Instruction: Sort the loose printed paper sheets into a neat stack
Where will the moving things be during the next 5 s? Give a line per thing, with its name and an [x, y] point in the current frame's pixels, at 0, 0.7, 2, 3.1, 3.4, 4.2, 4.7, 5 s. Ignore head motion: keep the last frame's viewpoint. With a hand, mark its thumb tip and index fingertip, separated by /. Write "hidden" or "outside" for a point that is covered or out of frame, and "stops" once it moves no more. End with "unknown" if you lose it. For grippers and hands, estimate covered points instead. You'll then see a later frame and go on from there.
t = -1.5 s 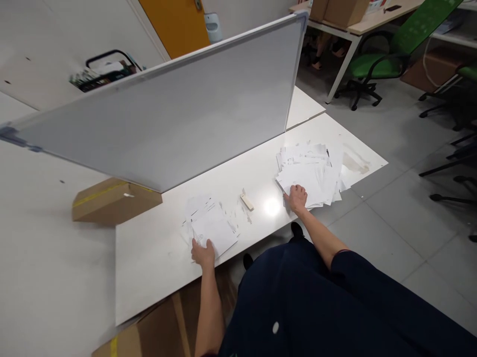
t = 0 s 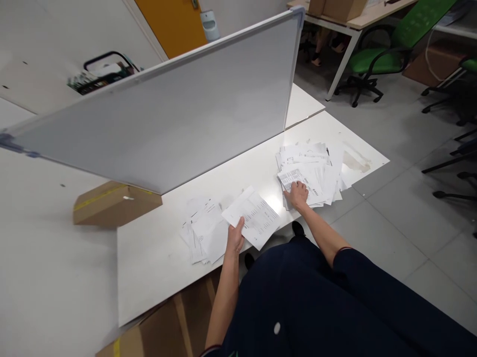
paper sheets with diagrams: [252, 217] [248, 218] [249, 216] [251, 221] [253, 224] [266, 223] [251, 215] [252, 210]
left hand: [243, 218]/[242, 211] [241, 219]/[240, 213] [245, 219]/[248, 223] [242, 228]/[236, 218] [250, 228]/[249, 220] [245, 220]/[245, 214] [237, 214]/[238, 213] [240, 217]/[240, 212]
right hand: [287, 190]/[292, 185] [294, 187]/[293, 188] [267, 207]/[262, 196] [270, 211]/[267, 212] [270, 215]/[267, 217] [275, 213]/[275, 214] [267, 209]/[263, 206] [266, 208]/[261, 203]

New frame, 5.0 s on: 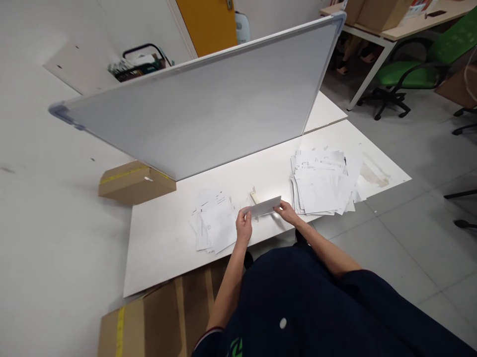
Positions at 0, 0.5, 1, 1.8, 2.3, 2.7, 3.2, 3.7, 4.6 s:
paper sheets with diagrams: [263, 207] [263, 209] [290, 209] [278, 217] [280, 213] [256, 216] [221, 224] stops
paper sheets with text: [317, 189] [317, 189] [317, 189] [317, 189] [317, 189] [317, 189] [317, 188] [316, 187] [275, 210]
left hand: [250, 212]/[250, 208] [249, 213]/[251, 215] [252, 214]/[250, 209] [257, 217]/[258, 205] [259, 218]/[258, 205] [250, 222]/[250, 221] [215, 230]/[203, 229] [230, 225]/[218, 219] [253, 215]/[257, 213]
right hand: [275, 208]/[271, 202] [274, 210]/[270, 207] [300, 210]/[299, 209] [287, 217]/[287, 217] [291, 213]/[290, 212] [267, 214]/[265, 214] [302, 198]/[307, 192] [305, 200]/[305, 200] [284, 205]/[282, 207]

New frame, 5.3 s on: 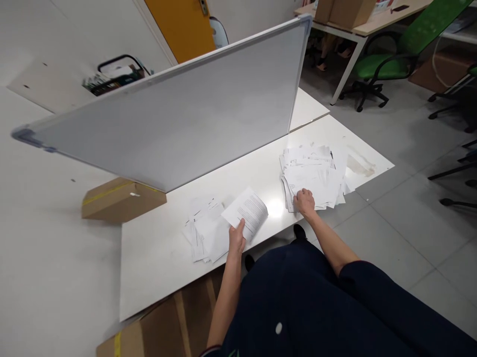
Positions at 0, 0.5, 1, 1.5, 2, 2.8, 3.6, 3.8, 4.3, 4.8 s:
paper sheets with text: [246, 213] [237, 212] [249, 215] [254, 212] [257, 214] [256, 220] [255, 219] [255, 219] [255, 219] [267, 219]
paper sheet with text: [306, 182] [269, 197] hidden hidden hidden hidden hidden hidden hidden hidden
left hand: [243, 219]/[241, 214] [237, 215]/[240, 212] [237, 215]/[241, 209] [245, 220]/[246, 216] [248, 223]/[249, 219] [249, 229]/[246, 218] [248, 225]/[248, 219] [247, 225]/[248, 219] [248, 223]/[250, 219] [245, 222]/[243, 217]
right hand: [296, 196]/[298, 195] [287, 188]/[284, 192] [270, 203]/[270, 207] [267, 208]/[263, 205] [268, 212]/[264, 209] [273, 214]/[270, 215] [270, 215]/[267, 215] [271, 215]/[267, 215] [269, 215]/[266, 216] [277, 211]/[275, 211]

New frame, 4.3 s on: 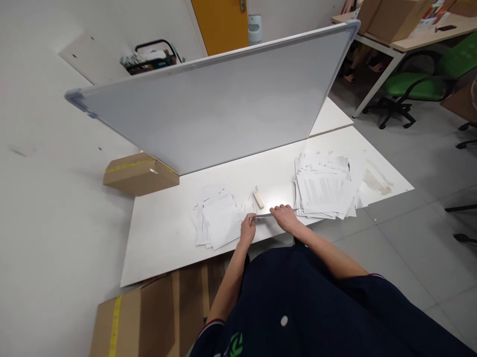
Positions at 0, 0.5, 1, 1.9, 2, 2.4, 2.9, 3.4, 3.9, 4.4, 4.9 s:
paper sheets with text: [262, 215] [274, 217] [284, 220] [286, 207] [282, 204] [238, 216] [222, 218] stops
white paper sheets: [320, 189] [320, 189] [320, 189] [320, 189] [320, 189] [320, 189] [318, 189] [319, 187] [273, 214] [260, 207] [261, 210]
left hand: [254, 218]/[257, 215] [251, 216]/[249, 212] [259, 218]/[256, 206] [261, 216]/[255, 204] [261, 215]/[253, 209] [230, 221]/[230, 222] [214, 225]/[200, 223] [229, 221]/[220, 213] [254, 212]/[256, 208] [251, 211]/[249, 210] [252, 211]/[250, 211]
right hand: [277, 214]/[274, 214] [285, 212]/[283, 211] [291, 219]/[289, 217] [296, 209]/[295, 207] [294, 206]/[293, 204] [271, 213]/[270, 210] [301, 199]/[309, 193] [306, 197]/[306, 199] [285, 209]/[283, 214] [299, 195]/[306, 190] [306, 193]/[305, 195]

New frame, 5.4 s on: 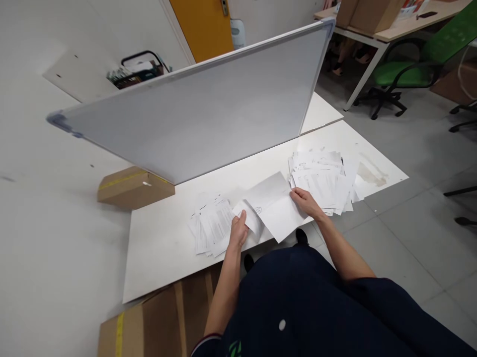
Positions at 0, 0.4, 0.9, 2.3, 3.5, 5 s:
white paper sheets: [248, 217] [262, 217] [260, 212] [259, 222] [280, 222] [246, 218]
left hand: [245, 210]/[249, 213] [249, 212]/[252, 208] [252, 219]/[250, 213] [251, 228]/[254, 221] [252, 220]/[251, 212] [237, 223]/[237, 225]
right hand: [292, 192]/[293, 198] [279, 201]/[278, 204] [274, 205]/[271, 203] [278, 215]/[276, 216] [293, 218]/[293, 220] [267, 212]/[266, 215]

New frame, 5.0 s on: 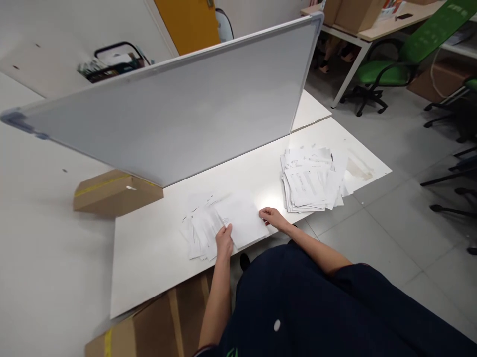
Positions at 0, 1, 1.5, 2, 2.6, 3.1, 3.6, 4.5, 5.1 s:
white paper sheets: [241, 219] [216, 226] [209, 228] stops
white paper sheets: [306, 184] [304, 184] [279, 193] [257, 205] [256, 210] [249, 214] [247, 215] [254, 210] [258, 213]
left hand: [231, 224]/[232, 226] [211, 233]/[199, 228] [248, 215]/[246, 211] [242, 211]/[243, 212] [235, 210]/[239, 211] [230, 210]/[233, 210] [236, 212]/[236, 216] [246, 218]/[243, 213] [242, 220]/[236, 214]
right hand: [261, 212]/[260, 214] [297, 197]/[297, 198] [289, 191]/[287, 192] [279, 201]/[280, 206] [279, 197]/[287, 204] [278, 197]/[277, 202] [265, 206]/[263, 207] [267, 209]/[263, 205] [272, 210]/[267, 211]

